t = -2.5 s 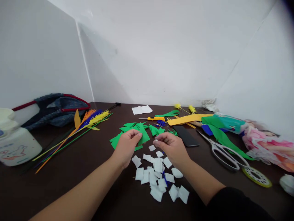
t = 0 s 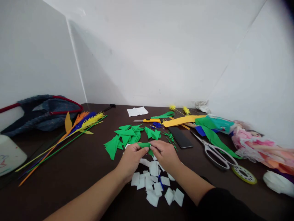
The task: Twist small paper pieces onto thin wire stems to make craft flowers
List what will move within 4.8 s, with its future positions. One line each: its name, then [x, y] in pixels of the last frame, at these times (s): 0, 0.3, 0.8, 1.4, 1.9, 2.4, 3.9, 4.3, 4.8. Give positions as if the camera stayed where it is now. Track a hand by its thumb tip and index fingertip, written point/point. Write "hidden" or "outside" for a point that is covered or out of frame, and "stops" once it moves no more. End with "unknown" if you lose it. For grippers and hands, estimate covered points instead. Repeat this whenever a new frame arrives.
left hand: [149, 148]/[149, 152] [147, 148]/[148, 153] [150, 150]/[148, 156] [148, 145]/[148, 150] [150, 147]/[151, 150] [152, 147]/[152, 149] [145, 151]/[144, 152] [144, 156]/[149, 142] [146, 155]/[150, 155]
right hand: [152, 147]/[147, 145] [152, 148]/[149, 150] [152, 152]/[152, 155] [151, 146]/[147, 145] [153, 146]/[150, 148] [153, 148]/[151, 149] [147, 152]/[144, 149] [148, 152]/[148, 152] [150, 156]/[151, 157]

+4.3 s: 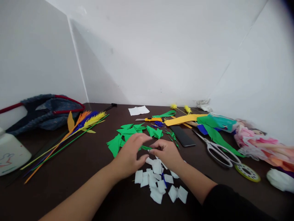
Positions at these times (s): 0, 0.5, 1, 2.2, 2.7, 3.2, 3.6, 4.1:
green crepe paper piece: [146, 148] [149, 149] [152, 150] [154, 150] [150, 149] [144, 151] [149, 149] [151, 149]
left hand: [148, 154]/[152, 140] [149, 153]/[153, 153] [150, 148]/[151, 153] [153, 146]/[151, 159] [148, 153]/[151, 153] [141, 145]/[141, 149] [148, 151]/[149, 153] [149, 147]/[148, 153]
right hand: [151, 150]/[151, 150] [153, 154]/[155, 155] [154, 152]/[152, 152] [158, 152]/[154, 152] [154, 152]/[154, 156] [153, 151]/[152, 155] [152, 150]/[151, 156] [154, 150]/[152, 152]

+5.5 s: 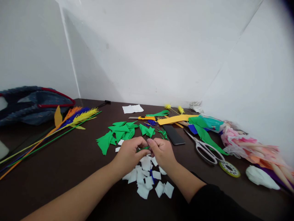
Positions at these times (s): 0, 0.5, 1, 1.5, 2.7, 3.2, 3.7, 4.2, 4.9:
green crepe paper piece: [146, 148] [146, 146] [141, 144] [141, 145] [145, 145] [145, 144] [144, 144] [141, 141] [141, 142]
left hand: [149, 151]/[148, 150] [145, 145]/[145, 153] [139, 146]/[139, 151] [140, 148]/[140, 153] [142, 146]/[143, 152] [142, 144]/[142, 150] [140, 144]/[141, 149] [136, 141]/[135, 147] [137, 141]/[136, 148]
right hand: [149, 140]/[152, 153] [148, 142]/[150, 150] [150, 135]/[144, 146] [142, 142]/[145, 149] [148, 137]/[148, 150] [147, 142]/[149, 147] [148, 144]/[150, 147] [147, 134]/[145, 149] [146, 143]/[149, 145]

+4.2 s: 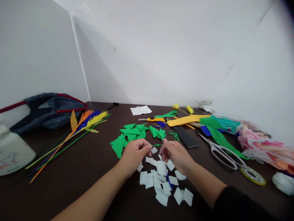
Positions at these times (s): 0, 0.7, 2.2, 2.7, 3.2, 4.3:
green crepe paper piece: [157, 145] [157, 147] [162, 150] [161, 149] [159, 148] [157, 148]
left hand: [152, 146]/[151, 152] [153, 146]/[153, 153] [162, 151]/[160, 148] [160, 150]/[160, 156] [157, 145]/[155, 153] [150, 144]/[149, 150]
right hand: [163, 139]/[161, 154] [162, 147]/[165, 150] [166, 152]/[170, 156] [161, 143]/[164, 155] [161, 150]/[163, 153] [163, 147]/[163, 151]

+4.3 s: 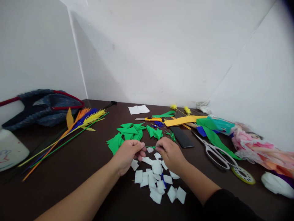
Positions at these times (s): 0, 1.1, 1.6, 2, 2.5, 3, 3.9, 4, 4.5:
left hand: [146, 143]/[145, 150] [148, 143]/[146, 151] [149, 140]/[147, 147] [154, 145]/[153, 153] [152, 144]/[152, 152] [148, 144]/[149, 151] stops

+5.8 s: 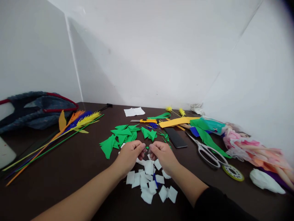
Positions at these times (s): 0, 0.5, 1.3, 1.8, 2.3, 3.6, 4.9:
green crepe paper piece: [147, 148] [166, 137] hidden hidden hidden hidden hidden
left hand: [146, 144]/[145, 152] [132, 135]/[132, 142] [132, 144]/[133, 148] [132, 145]/[132, 148] [141, 148]/[143, 149] [142, 144]/[143, 144] [141, 156]/[141, 158]
right hand: [150, 144]/[151, 152] [166, 134]/[165, 136] [146, 147]/[143, 148] [147, 149]/[145, 150] [146, 147]/[145, 148] [157, 148]/[155, 149] [157, 151]/[156, 153]

